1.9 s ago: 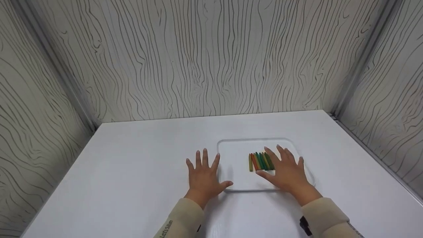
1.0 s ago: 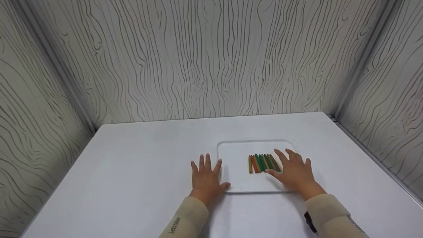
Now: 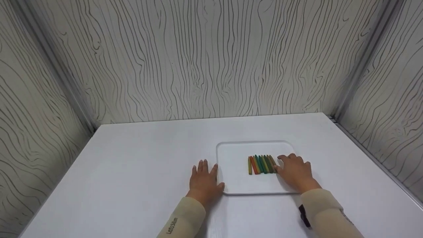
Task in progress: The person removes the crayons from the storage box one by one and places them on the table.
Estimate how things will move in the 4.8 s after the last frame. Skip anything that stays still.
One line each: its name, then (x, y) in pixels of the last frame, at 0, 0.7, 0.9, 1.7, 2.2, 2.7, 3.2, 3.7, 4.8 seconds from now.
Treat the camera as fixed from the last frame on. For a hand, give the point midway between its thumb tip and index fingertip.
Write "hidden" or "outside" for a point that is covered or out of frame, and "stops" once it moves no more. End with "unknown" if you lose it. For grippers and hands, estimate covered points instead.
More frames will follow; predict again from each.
golden brown crayon: (273, 163) (273, 163) (273, 163) (258, 179) (250, 184) (250, 187) (260, 180) (274, 182) (277, 189)
left hand: (225, 179) (218, 185) (215, 187) (203, 196) (193, 204) (188, 207) (185, 208) stops
right hand: (281, 168) (276, 173) (274, 175) (263, 182) (256, 188) (255, 189) (266, 182) (280, 184) (283, 191)

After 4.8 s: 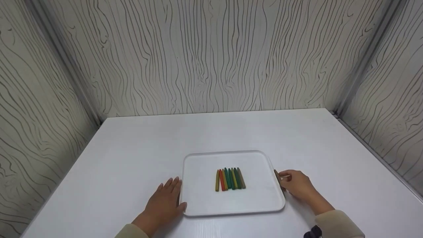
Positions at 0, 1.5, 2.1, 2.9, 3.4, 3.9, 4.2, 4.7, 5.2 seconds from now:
right hand: (285, 183) (285, 166) (267, 166) (250, 174) (248, 178) (247, 181) (247, 184) (247, 184) (250, 178)

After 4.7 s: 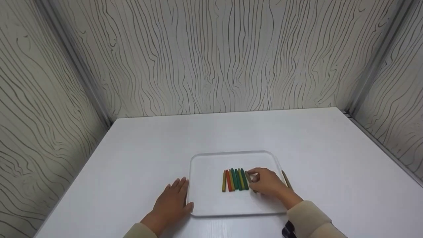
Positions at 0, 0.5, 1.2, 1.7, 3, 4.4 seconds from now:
grayish brown crayon: (251, 181) (253, 176) (277, 169) (290, 172) (291, 181) (291, 181)
right hand: (254, 185) (257, 179) (280, 172) (294, 175) (297, 185) (294, 171)

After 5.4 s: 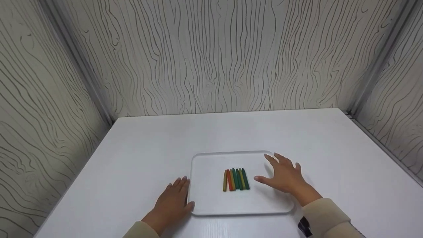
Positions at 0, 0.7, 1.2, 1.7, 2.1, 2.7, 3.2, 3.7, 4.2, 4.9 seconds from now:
dark green crayon: (246, 178) (246, 178) (246, 178) (246, 178) (247, 180) (249, 180) (252, 174) (269, 170) (284, 171) (297, 178)
right hand: (266, 172) (254, 176) (252, 179) (250, 181) (249, 185) (252, 185) (256, 177) (273, 174) (288, 174) (301, 181)

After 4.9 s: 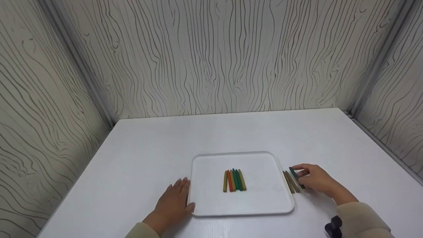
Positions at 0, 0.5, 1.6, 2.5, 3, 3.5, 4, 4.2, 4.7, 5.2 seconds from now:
right hand: (301, 181) (301, 184) (310, 171) (297, 164) (280, 165) (267, 169) (256, 174) (253, 177) (249, 181) (247, 185)

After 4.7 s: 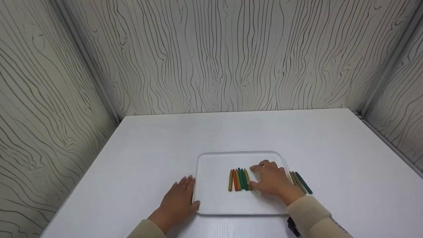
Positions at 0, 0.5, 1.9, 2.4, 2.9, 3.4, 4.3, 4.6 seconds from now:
yellow-green crayon: (249, 179) (249, 180) (256, 170) (274, 168) (290, 170) (300, 174) (308, 182) (308, 183)
right hand: (254, 181) (252, 185) (261, 177) (279, 173) (294, 174) (306, 178) (310, 186) (312, 184)

